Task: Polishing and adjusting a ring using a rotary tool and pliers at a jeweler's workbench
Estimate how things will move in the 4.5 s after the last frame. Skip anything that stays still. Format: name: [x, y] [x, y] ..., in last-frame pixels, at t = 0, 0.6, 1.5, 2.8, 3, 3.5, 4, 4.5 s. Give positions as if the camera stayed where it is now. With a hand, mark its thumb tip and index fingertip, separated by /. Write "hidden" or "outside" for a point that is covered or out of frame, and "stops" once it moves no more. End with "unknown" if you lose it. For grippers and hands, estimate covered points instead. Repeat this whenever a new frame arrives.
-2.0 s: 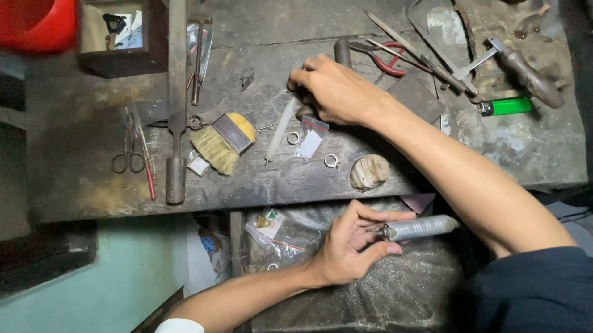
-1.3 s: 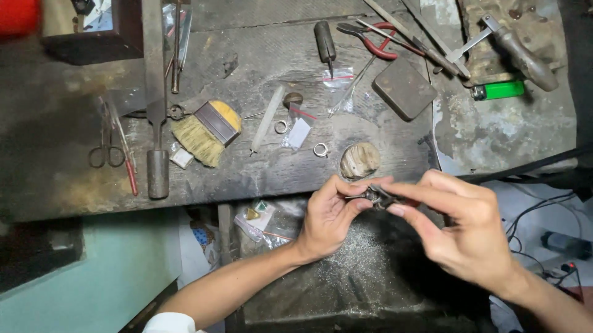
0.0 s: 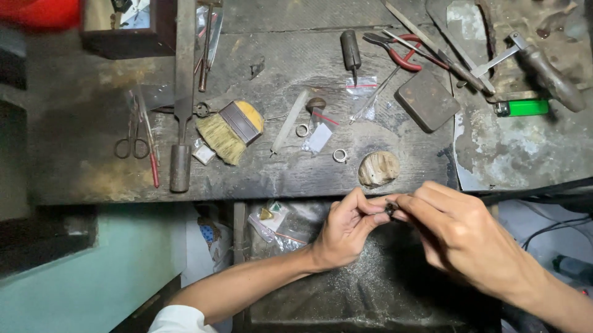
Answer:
silver rotary tool handpiece: [398, 208] [397, 205] [414, 216] [458, 212] [461, 212] [449, 208] [446, 206] [433, 207]
metal chuck key: [391, 210] [407, 221] hidden hidden hidden hidden hidden hidden
white wax candle stick: [290, 121] [290, 121] [290, 121] [269, 75] [276, 76] [306, 104] stops
left hand: [386, 217]/[374, 217] [382, 215]/[373, 215] [368, 209]/[362, 214] [267, 119]/[284, 110] [279, 118]/[297, 99] [384, 190]/[386, 185] [385, 194]/[385, 190] [394, 206]/[397, 198]
right hand: [410, 217]/[393, 203] [423, 228]/[400, 203] [426, 231]/[418, 214] [441, 216]/[456, 197] [440, 210]/[456, 188] [424, 213]/[442, 181] [422, 212]/[437, 182] [412, 217]/[424, 187]

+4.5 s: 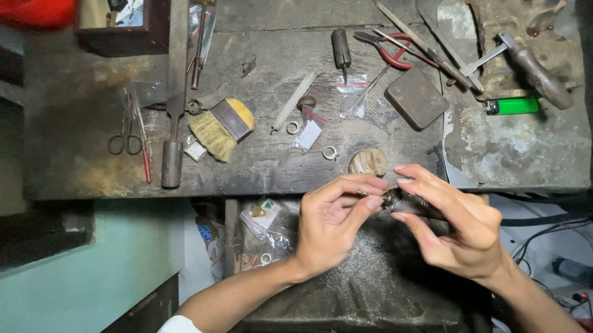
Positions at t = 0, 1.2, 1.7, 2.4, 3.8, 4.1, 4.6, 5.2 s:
silver rotary tool handpiece: [415, 203] [409, 201] [417, 207] [421, 211] [418, 225] [455, 256] [484, 151] [453, 157]
metal chuck key: hidden hidden [398, 235] [408, 239] [321, 78] stops
thin drill bit: [371, 194] [367, 208] [372, 219] [374, 221] hidden [384, 257] [412, 146] [384, 155]
white wax candle stick: [293, 102] [293, 102] [293, 102] [293, 102] [293, 102] [293, 102] [294, 94] [369, 142]
left hand: [376, 202]/[379, 195] [381, 214]/[370, 213] [389, 222]/[381, 222] [389, 223]/[383, 222] [387, 238]/[374, 240] [302, 151]/[302, 145] [291, 117]/[288, 103] [361, 172]/[361, 155]
right hand: [396, 213]/[406, 184] [415, 246]/[407, 209] [413, 240]/[408, 218] [416, 241]/[412, 216] [424, 236]/[397, 213] [447, 254]/[461, 241] [468, 150]/[500, 139] [439, 156]/[469, 143]

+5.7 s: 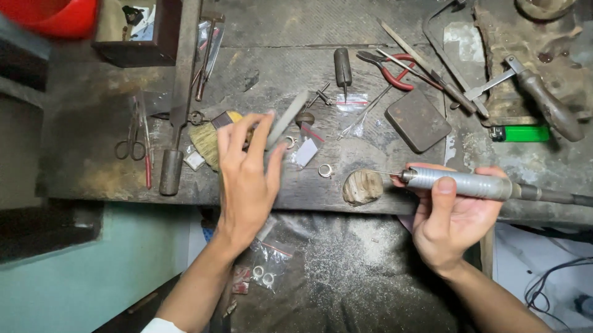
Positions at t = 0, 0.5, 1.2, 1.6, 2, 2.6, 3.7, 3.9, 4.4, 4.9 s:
silver rotary tool handpiece: [458, 183] [472, 203] [449, 208] [449, 207] [452, 200] [446, 202] [447, 201] [458, 208] [457, 208] [450, 201]
thin drill bit: [387, 173] [404, 184] [390, 177] [389, 176] [388, 176] [386, 176] [388, 176] [392, 179] [394, 178] [388, 176]
silver ring: [325, 170] [368, 167] [376, 175] stops
left hand: [290, 149]/[286, 125] [363, 171]/[372, 159] [369, 172]/[365, 173] stops
right hand: [443, 181]/[474, 176] [461, 202]/[492, 197] [429, 199]/[471, 203] [429, 197]/[470, 200] [430, 190]/[471, 191] [420, 192]/[463, 197] [413, 192]/[453, 188] [428, 197]/[466, 195] [441, 204]/[479, 205] [428, 194]/[464, 194]

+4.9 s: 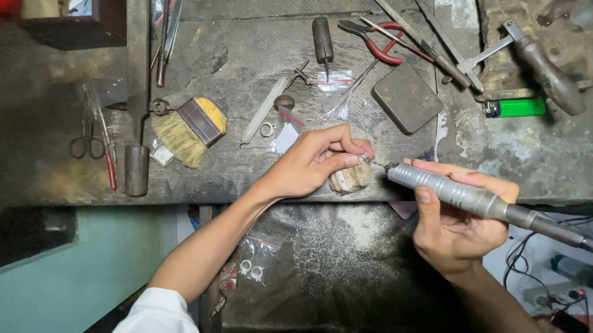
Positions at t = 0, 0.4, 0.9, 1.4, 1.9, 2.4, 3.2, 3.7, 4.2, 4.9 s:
silver rotary tool handpiece: [447, 190] [444, 191] [444, 186] [441, 187] [438, 188] [437, 189] [437, 194] [424, 211] [408, 213] [424, 152]
right hand: [423, 182]/[462, 181] [413, 182]/[452, 180] [417, 182]/[471, 193] [408, 183]/[464, 188] [398, 184]/[439, 175] [403, 185]/[442, 177] [403, 185]/[441, 178] [390, 200]/[428, 198] [373, 205]/[407, 199] [378, 157]/[403, 144]

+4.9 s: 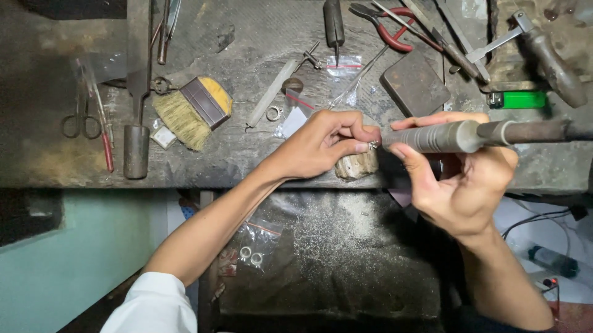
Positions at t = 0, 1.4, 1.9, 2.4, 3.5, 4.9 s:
silver rotary tool handpiece: [434, 139] [496, 47] [494, 37] [428, 59] stops
thin drill bit: hidden [459, 12] outside [389, 22] stops
silver ring: [373, 145] [367, 141] [324, 157] [324, 157] [380, 149] [379, 151]
left hand: [369, 149]/[359, 148] [362, 147]/[364, 131] [334, 197]/[318, 196] [347, 249]/[361, 247] [373, 149]/[381, 139] [375, 155]/[373, 145]
right hand: [393, 141]/[419, 129] [538, 44]/[534, 44] [546, 88]/[546, 61] [378, 218]/[370, 203] [388, 157]/[393, 154] [383, 157]/[385, 146]

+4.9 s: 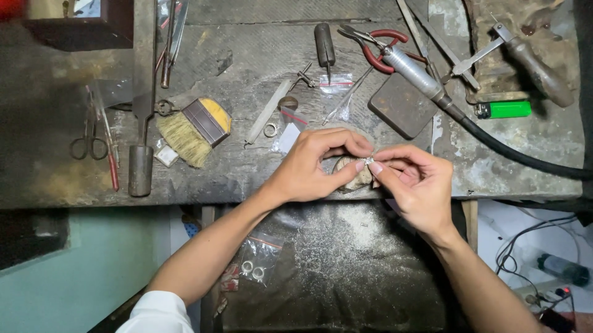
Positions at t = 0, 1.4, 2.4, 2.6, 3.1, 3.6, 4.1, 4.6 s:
left hand: [365, 165]/[364, 156] [365, 166]/[362, 160] [367, 175]/[373, 155] [363, 170]/[365, 143] [349, 150]/[361, 127] [333, 138]/[360, 128] [326, 136]/[360, 132] [329, 143]/[356, 131]
right hand: [375, 167]/[377, 156] [374, 165]/[380, 166] [378, 173]/[384, 162] [376, 170]/[389, 143] [371, 175]/[408, 124] [367, 177]/[409, 123] [370, 174]/[411, 126] [366, 173]/[400, 132]

